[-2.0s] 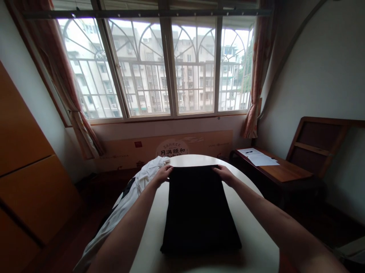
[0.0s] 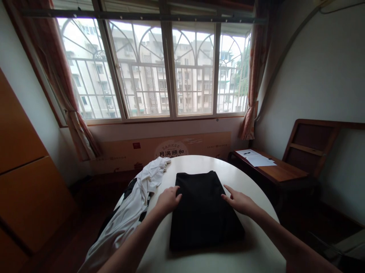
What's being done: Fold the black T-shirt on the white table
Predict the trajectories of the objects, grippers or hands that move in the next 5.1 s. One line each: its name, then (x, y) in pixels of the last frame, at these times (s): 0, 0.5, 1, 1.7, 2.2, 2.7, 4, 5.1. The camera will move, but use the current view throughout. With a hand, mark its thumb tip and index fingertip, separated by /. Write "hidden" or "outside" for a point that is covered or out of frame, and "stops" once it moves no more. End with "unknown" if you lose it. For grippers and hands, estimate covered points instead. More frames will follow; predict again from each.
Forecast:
black T-shirt: (202, 206) (200, 206) (203, 204) (213, 207) (212, 202) (212, 203) (231, 184) (232, 171)
left hand: (182, 196)/(182, 189) (182, 186)/(184, 178) (185, 184)/(187, 178) (185, 188)/(182, 180) (227, 236)/(229, 227) (221, 237)/(221, 236) (219, 176)/(214, 169) (224, 185)/(228, 185)
right hand: (223, 196)/(224, 185) (244, 240)/(222, 217) (243, 219)/(231, 213) (244, 192)/(242, 187) (210, 180)/(213, 177) (210, 181)/(209, 179) (229, 162)/(228, 159) (244, 167)/(244, 174)

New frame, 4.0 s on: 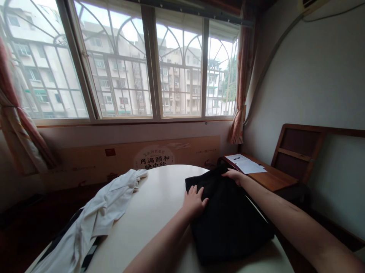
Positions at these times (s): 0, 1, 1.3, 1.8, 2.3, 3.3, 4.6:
black T-shirt: (224, 209) (225, 190) (226, 189) (230, 200) (229, 202) (226, 203) (225, 197)
left hand: (208, 199)/(202, 187) (215, 214)/(220, 214) (221, 217)/(224, 220) (247, 261)/(235, 243) (239, 260)/(237, 242) (237, 248)/(233, 245) (230, 240)/(224, 241)
right hand: (221, 176)/(219, 172) (238, 183)/(238, 190) (242, 187)/(241, 178) (237, 185)/(236, 175) unknown

